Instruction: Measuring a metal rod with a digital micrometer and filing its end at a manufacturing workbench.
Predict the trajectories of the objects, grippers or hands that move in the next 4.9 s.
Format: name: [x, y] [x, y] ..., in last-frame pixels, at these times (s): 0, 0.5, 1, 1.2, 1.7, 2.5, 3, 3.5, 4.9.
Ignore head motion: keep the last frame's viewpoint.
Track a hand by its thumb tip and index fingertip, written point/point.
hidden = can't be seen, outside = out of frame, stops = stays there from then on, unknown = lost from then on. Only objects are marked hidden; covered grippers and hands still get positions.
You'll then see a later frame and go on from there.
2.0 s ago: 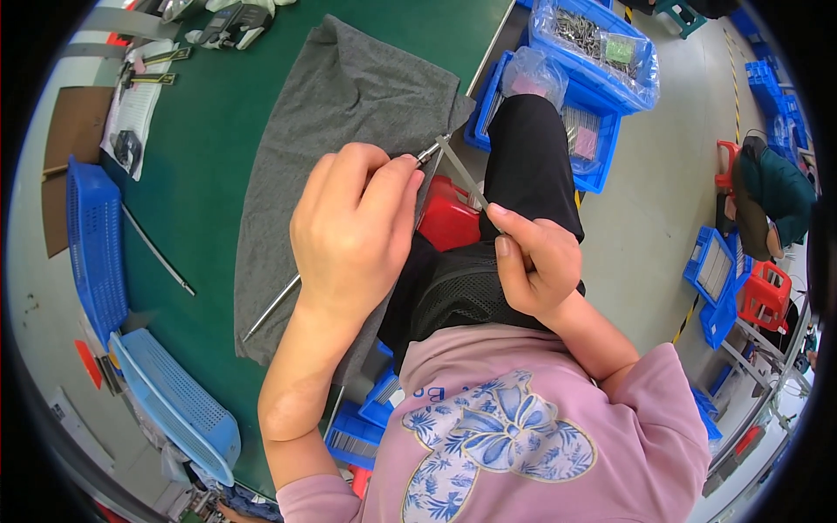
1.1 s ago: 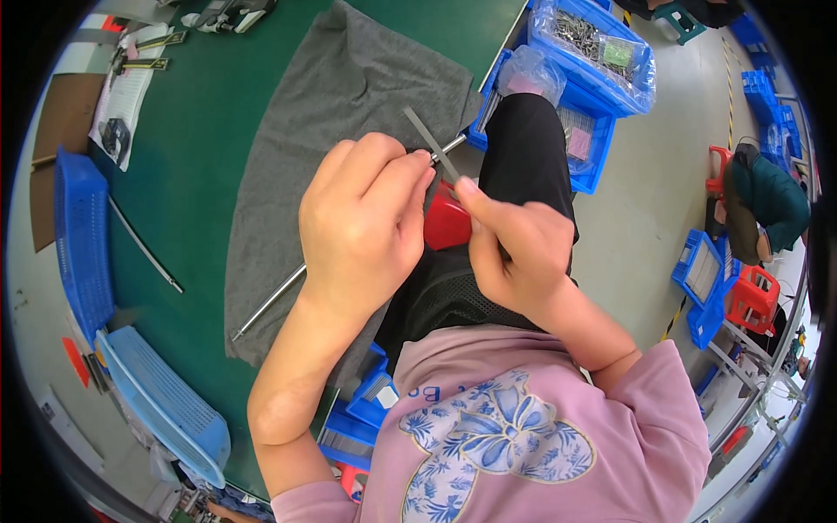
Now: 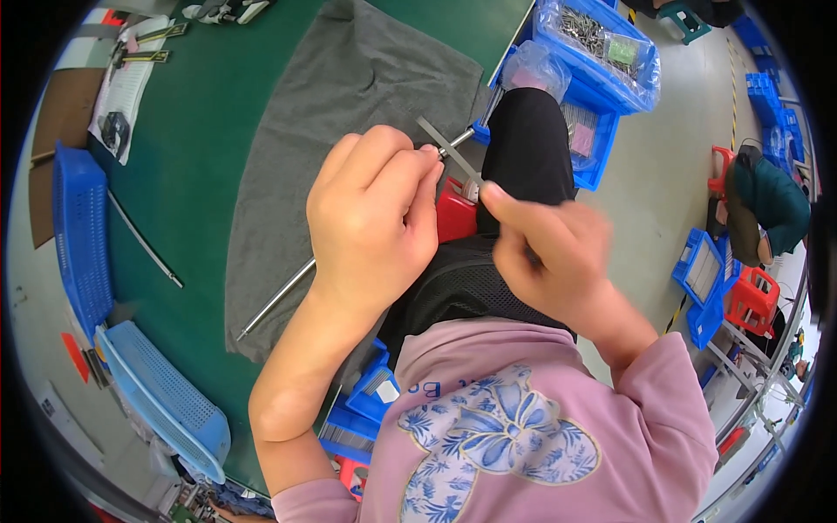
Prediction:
flat metal hand file: [466, 166] [440, 138] [467, 172] [427, 126] [462, 172] [438, 131] [439, 133] [461, 162] [464, 159]
right hand: [510, 216]/[483, 186] [496, 209]/[473, 175] [502, 221]/[483, 190] [484, 201]/[463, 164] [492, 213]/[475, 186] [475, 197]/[458, 168] [477, 194]/[458, 168] [496, 209]/[474, 176] [507, 217]/[487, 186]

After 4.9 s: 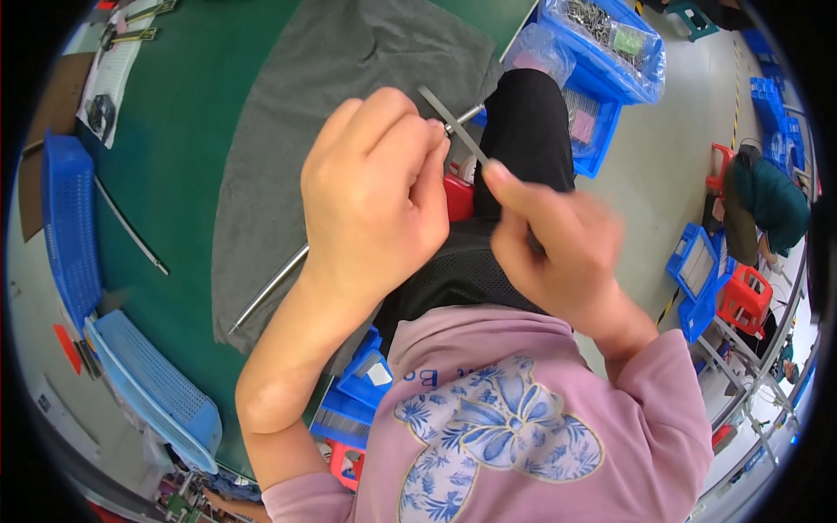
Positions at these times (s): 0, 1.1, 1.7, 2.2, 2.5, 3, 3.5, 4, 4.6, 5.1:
flat metal hand file: [467, 140] [422, 98] [447, 129] [451, 138] [449, 139] [429, 105] [449, 131] [459, 143] [440, 114] [443, 122]
right hand: [510, 202]/[490, 169] [481, 178]/[461, 138] [493, 197]/[479, 164] [491, 193]/[474, 166] [484, 194]/[468, 165] [471, 176]/[454, 146] [482, 184]/[468, 155] [498, 204]/[487, 168] [485, 181]/[471, 145] [491, 184]/[477, 157]

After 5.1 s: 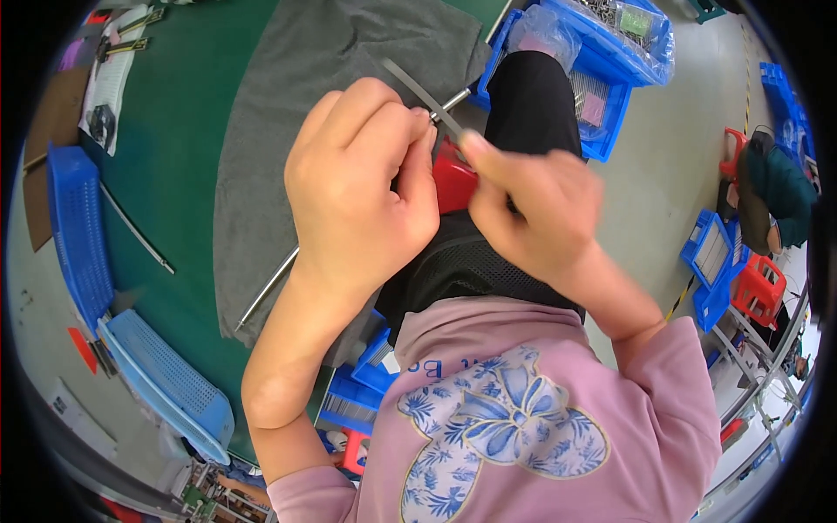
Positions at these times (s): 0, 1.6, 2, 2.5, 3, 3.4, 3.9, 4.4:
long shiny metal rod with collar: [347, 201] [344, 216] [344, 266] [330, 289] [328, 290] [327, 289] [323, 285] [276, 183]
flat metal hand file: [435, 109] [516, 17] [559, 67] [579, 69] [588, 75] [590, 77] [582, 72] outside
left hand: [418, 136]/[416, 136] [422, 152]/[415, 150] [451, 218]/[439, 207] [446, 229]/[434, 230] [444, 237]/[435, 233] [440, 240]/[434, 235] [436, 226]/[433, 227] [367, 89]/[354, 86]
right hand: [490, 170]/[472, 143] [526, 61]/[506, 65] [531, 172]/[516, 171] [545, 190]/[523, 183] [547, 202]/[526, 187] [549, 207]/[523, 189] [539, 193]/[515, 180] outside

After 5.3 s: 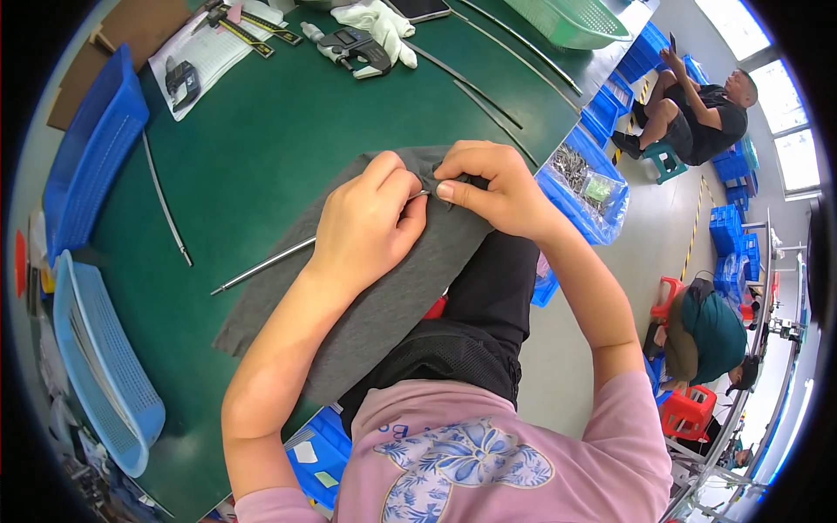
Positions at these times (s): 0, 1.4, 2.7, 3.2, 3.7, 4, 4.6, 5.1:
long shiny metal rod with collar: [332, 231] [327, 224] [332, 221] [313, 229] [255, 249] [278, 266] [223, 347] [222, 339]
grey cloth: [386, 281] [393, 267] [366, 276] [351, 276] [364, 256] [368, 264] stops
digital micrometer: [349, 48] [349, 48] [349, 48] [349, 48] [349, 48] [349, 48] [349, 48] [361, 62]
left hand: [419, 202]/[409, 197] [412, 189]/[404, 190] [406, 194]/[400, 193] [387, 192]/[382, 194] [326, 201]/[317, 204] [344, 233]/[337, 231] [242, 295]/[273, 295] [252, 295]/[280, 295]
right hand: [440, 195]/[442, 181] [442, 170]/[458, 177] [421, 183]/[419, 180] [401, 175]/[413, 182] [413, 123]/[444, 121] [375, 192]/[404, 233] [344, 82]/[343, 83] [386, 69]/[387, 37]

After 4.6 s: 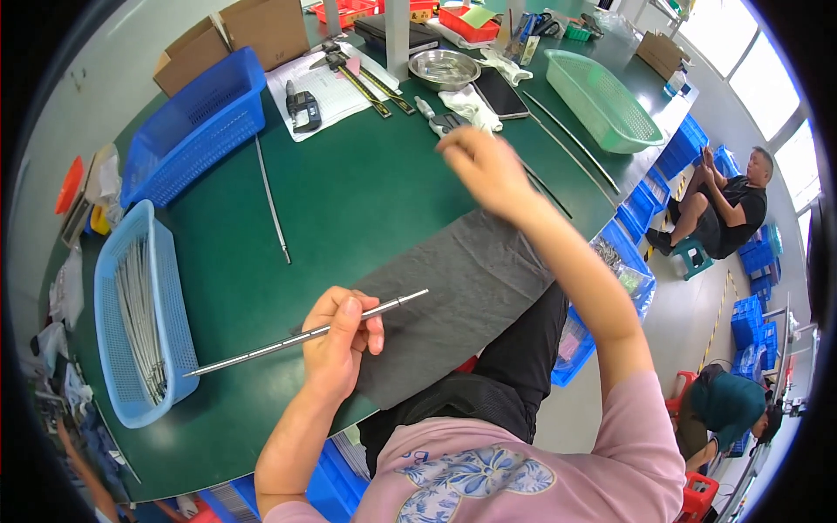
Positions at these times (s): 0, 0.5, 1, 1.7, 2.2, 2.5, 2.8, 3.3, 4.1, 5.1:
long shiny metal rod with collar: [311, 333] [307, 329] [316, 332] [368, 342] [425, 340] [420, 345] [420, 340] [417, 338] hidden [417, 340]
digital micrometer: [445, 124] [453, 143] [443, 160] [567, 307] [567, 340] [558, 341] [556, 340] [555, 342] [555, 343] [544, 342]
left hand: [347, 295]/[370, 304] [355, 298]/[373, 307] [358, 313]/[376, 316] [412, 340]/[416, 346] [454, 347]/[460, 355] [463, 354]/[467, 367] [468, 352]/[467, 367] [473, 350]/[464, 368] unknown
right hand: [451, 159]/[446, 159] [473, 154]/[477, 127] [428, 135]/[448, 148] [587, 297]/[555, 262] [607, 291]/[548, 323] [600, 280]/[540, 319] [601, 279]/[537, 320] [595, 281]/[531, 319] [597, 284]/[533, 322] [571, 284]/[505, 321]

